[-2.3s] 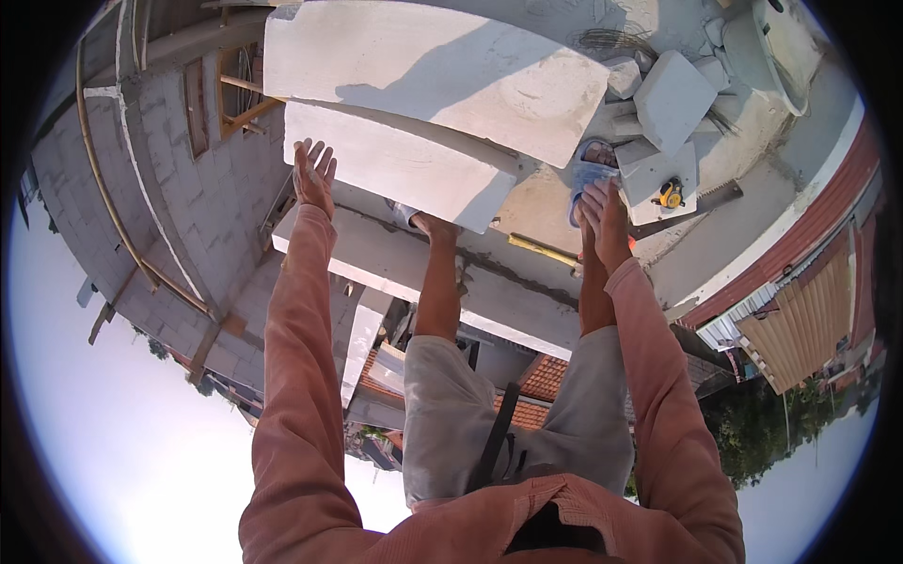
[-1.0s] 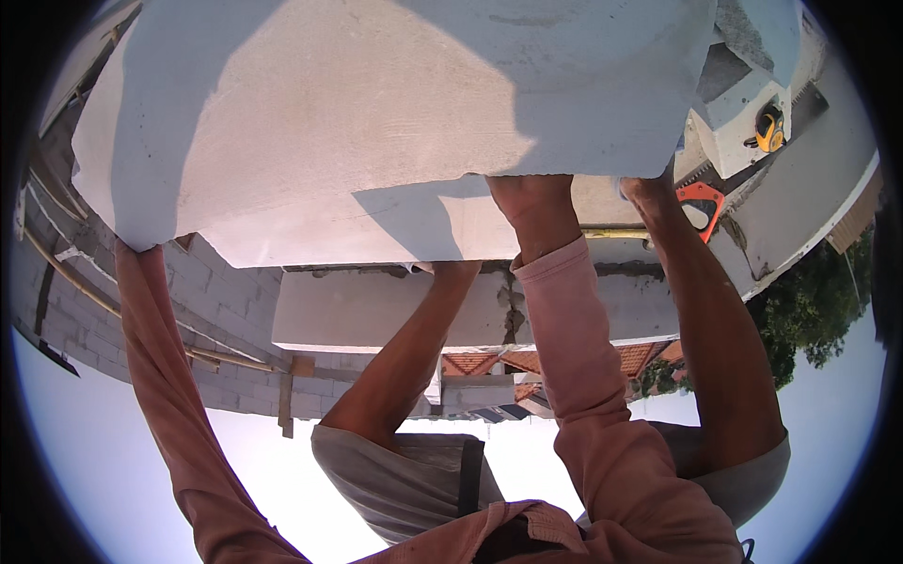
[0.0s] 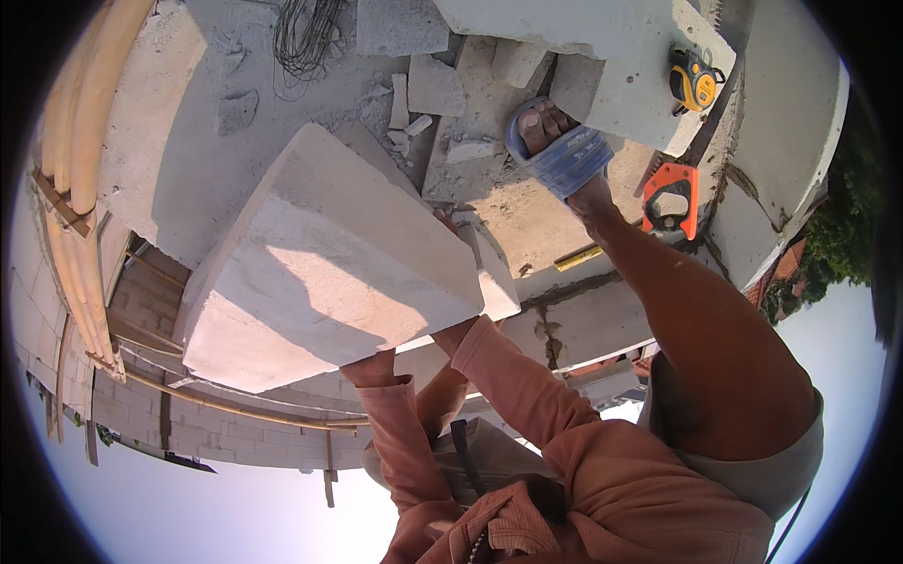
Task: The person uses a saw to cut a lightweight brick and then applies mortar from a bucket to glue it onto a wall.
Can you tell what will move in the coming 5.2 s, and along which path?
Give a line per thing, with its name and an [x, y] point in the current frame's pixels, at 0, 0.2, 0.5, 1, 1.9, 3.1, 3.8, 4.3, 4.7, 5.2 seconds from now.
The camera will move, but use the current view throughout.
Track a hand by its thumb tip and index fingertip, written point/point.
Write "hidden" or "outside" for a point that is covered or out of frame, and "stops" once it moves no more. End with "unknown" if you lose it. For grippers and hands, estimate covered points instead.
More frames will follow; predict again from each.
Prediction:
white lightweight brick: [332, 261] [329, 259] [226, 207] [166, 204] stops
white lightweight brick: [491, 286] [491, 286] [491, 286] [491, 286] [418, 271] [360, 193] [356, 195] [370, 172] [350, 176] [334, 215]
hand saw with orange handle: [701, 141] [701, 141] [701, 141] [701, 141] [701, 141] [701, 141] [712, 103] [773, 185] [770, 110] [412, 169]
left hand: [381, 308]/[343, 292] [380, 294]/[340, 279] [303, 239]/[280, 221] [313, 343]/[335, 306] [305, 358]/[306, 354] [345, 333]/[323, 341] [293, 260]/[271, 245] [294, 247]/[256, 242] [434, 142]/[388, 87] [430, 196]/[383, 155]
right hand: [451, 216]/[385, 214] [449, 222]/[400, 226] [342, 71]/[297, 82] [259, 289]/[261, 254] [520, 308]/[517, 308] unknown

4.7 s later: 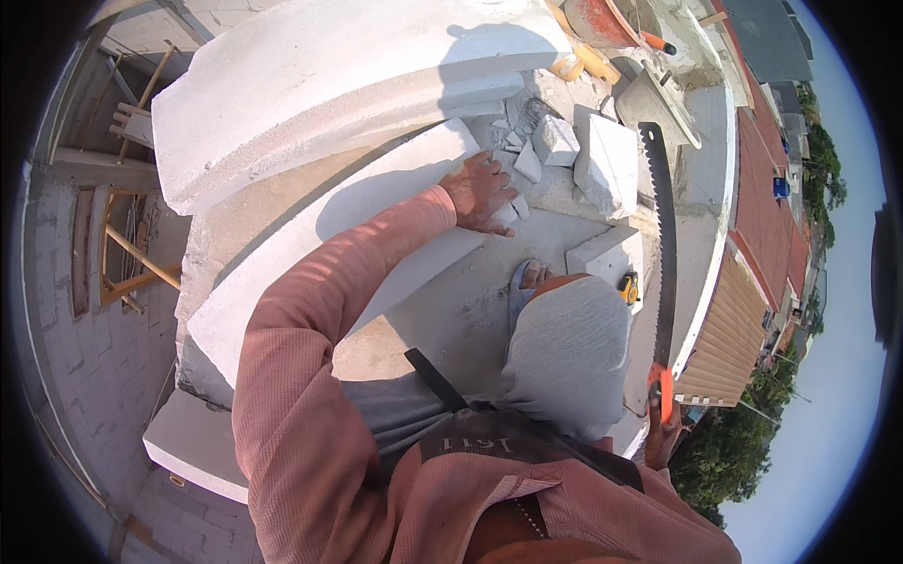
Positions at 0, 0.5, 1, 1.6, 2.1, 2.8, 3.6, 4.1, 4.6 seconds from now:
white lightweight brick: [332, 237] [319, 243] [335, 257] [345, 282] [340, 297] [338, 294] [337, 290] [329, 286] [332, 279]
hand saw with orange handle: [666, 275] [539, 216] [470, 225] [436, 226] [412, 207] [370, 259] [496, 304] [492, 301] [482, 285]
left hand: [509, 231]/[509, 193] [479, 255]/[475, 213] [228, 251]/[223, 275] [299, 277]/[274, 260] [314, 247]/[290, 249] [322, 235]/[295, 233] [307, 241]/[281, 248] [342, 180]/[320, 190] [329, 189]/[317, 193]
right hand: [655, 402]/[657, 404] [647, 314]/[649, 302] [605, 296]/[612, 295] [603, 251]/[621, 245] [596, 210]/[595, 200] [617, 192]/[636, 178] [571, 366]/[576, 364] [561, 377]/[569, 373] [548, 369]/[553, 364]

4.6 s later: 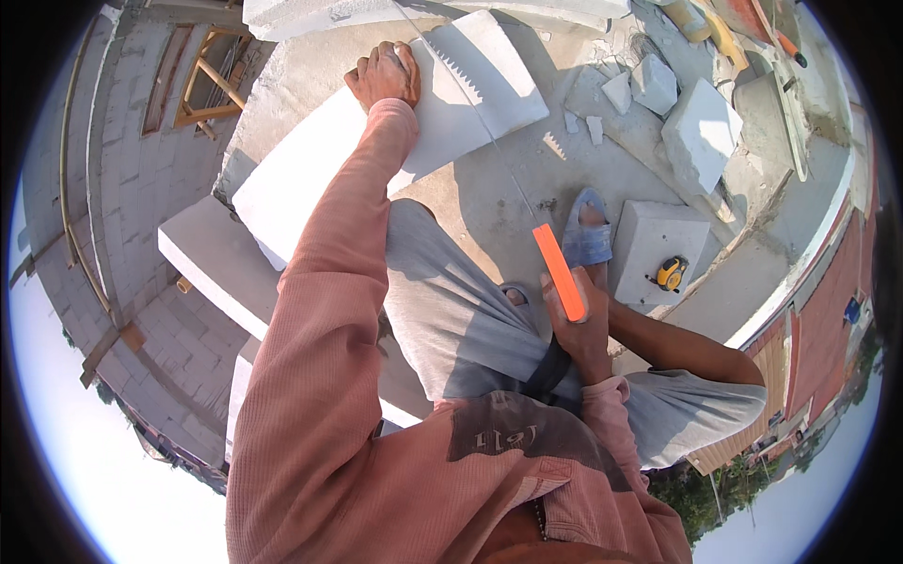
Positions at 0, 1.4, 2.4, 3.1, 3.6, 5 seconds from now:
hand saw with orange handle: [508, 169] [516, 189] [513, 181] [518, 195] [524, 180] hidden
left hand: [403, 49]/[394, 52] [401, 50]/[391, 51] [404, 49]/[394, 50] [401, 49]/[391, 53] [407, 47]/[398, 51] [422, 104]/[385, 68]
right hand: [545, 295]/[553, 294] [551, 307]/[555, 301] [556, 299]/[558, 294] [560, 315]/[563, 310] [571, 317]/[582, 321] [766, 182]/[766, 156]

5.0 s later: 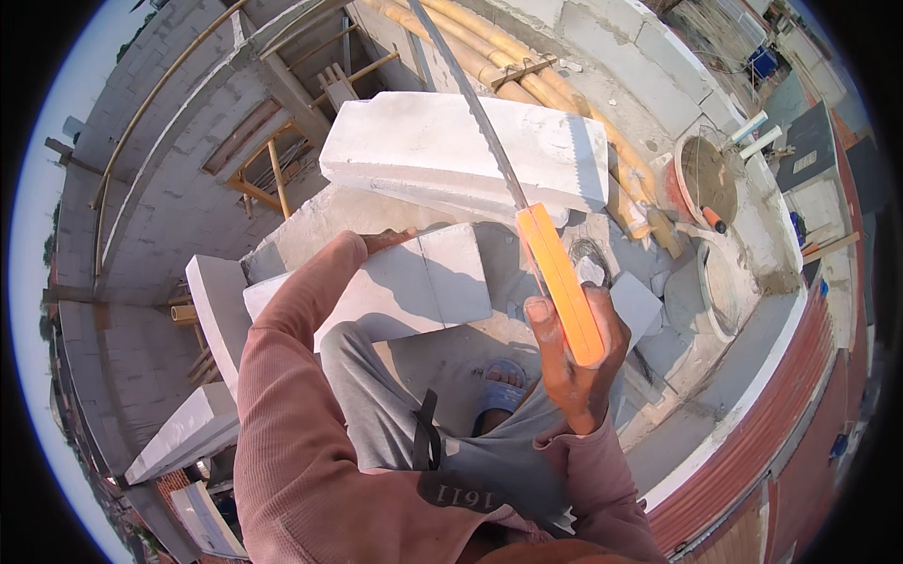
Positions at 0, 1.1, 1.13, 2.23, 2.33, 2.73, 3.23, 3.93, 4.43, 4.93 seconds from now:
white lightweight brick: [378, 286] [351, 286] [353, 284] [349, 272] [348, 272] [349, 271] [348, 270] [349, 271] [349, 271] hidden
hand saw with orange handle: [501, 162] [410, 254] [413, 253] [468, 337] [465, 334] [456, 320] [454, 330] [455, 331] [429, 300] [431, 297]
left hand: [408, 269]/[394, 233] [390, 291]/[375, 226] [390, 289]/[374, 225] [386, 271]/[366, 211] stops
right hand: [535, 309]/[558, 299] [464, 339]/[483, 346] [464, 342]/[484, 349] [518, 463]/[541, 466] [512, 461]/[536, 465] [498, 445]/[520, 450] [501, 449]/[523, 456] [503, 446]/[517, 448] [477, 421]/[491, 424] [481, 418]/[492, 419]

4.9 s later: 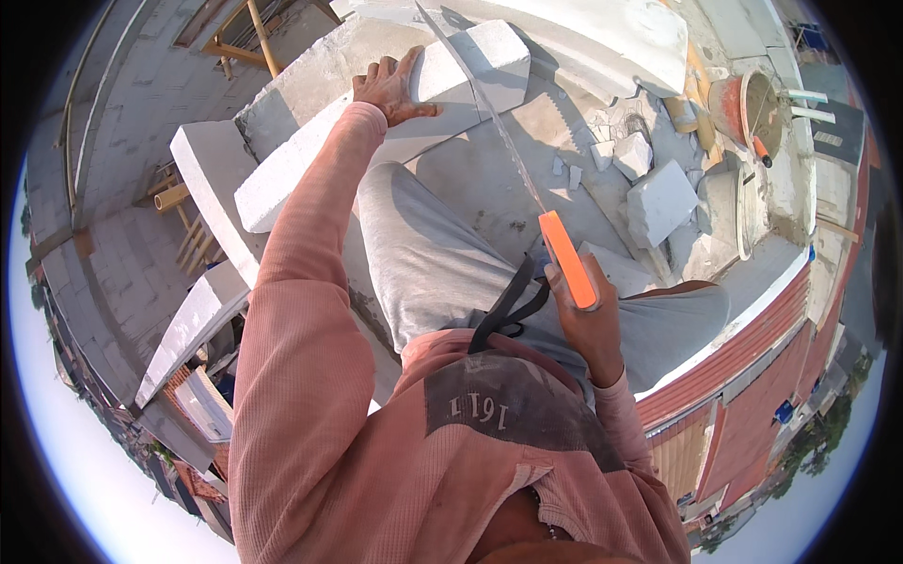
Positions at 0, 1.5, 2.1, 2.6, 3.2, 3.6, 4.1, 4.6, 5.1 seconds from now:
hand saw with orange handle: [511, 148] [521, 183] [504, 139] [522, 187] [522, 166] [522, 174] [495, 125] [500, 143] [518, 182]
right hand: [560, 287]/[569, 288] [564, 302]/[576, 305] [547, 270]/[561, 277] [565, 320]/[574, 317] [562, 292]/[572, 297] [559, 293]/[571, 299] [541, 257]/[554, 262] [541, 274]/[552, 279] [552, 310]/[561, 311]

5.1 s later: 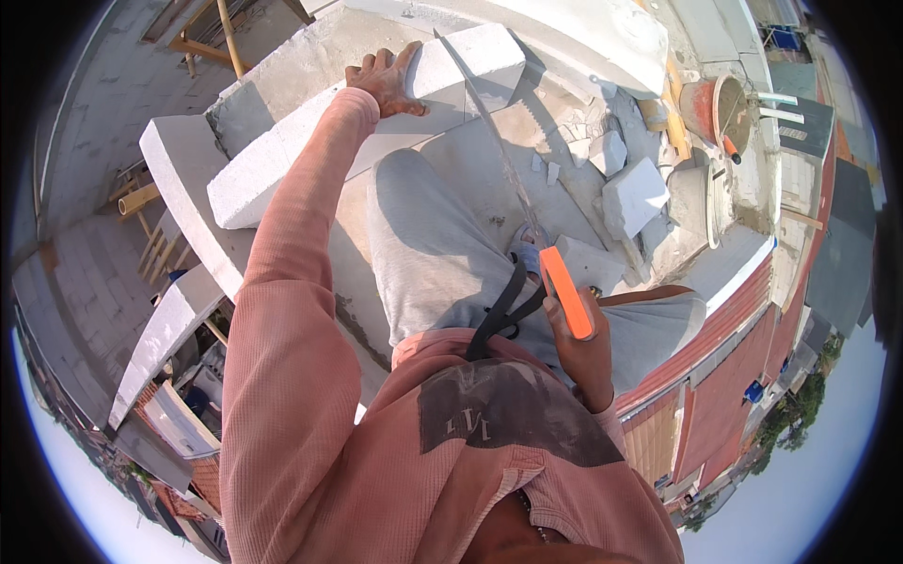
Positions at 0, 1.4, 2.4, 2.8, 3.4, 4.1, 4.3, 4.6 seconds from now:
white lightweight brick: [370, 118] [360, 112] [379, 172] [403, 176] [403, 173] [412, 181] [406, 176] [422, 167]
hand saw with orange handle: [514, 176] [571, 213] [632, 58] [646, 82] [618, 39] [616, 22] stops
left hand: [417, 114]/[415, 44] [418, 111]/[412, 42] [451, 172]/[456, 112] [446, 193]/[468, 160] [443, 190]/[476, 162] [445, 127]/[416, 114] [380, 113]/[361, 126] [400, 109]/[378, 136]
right hand: [550, 299]/[558, 299] [633, 352]/[640, 352] [694, 188]/[672, 200] [658, 155]/[668, 158] [595, 95]/[614, 72] [525, 128]/[513, 138] [516, 127]/[503, 138] [528, 123]/[520, 125]

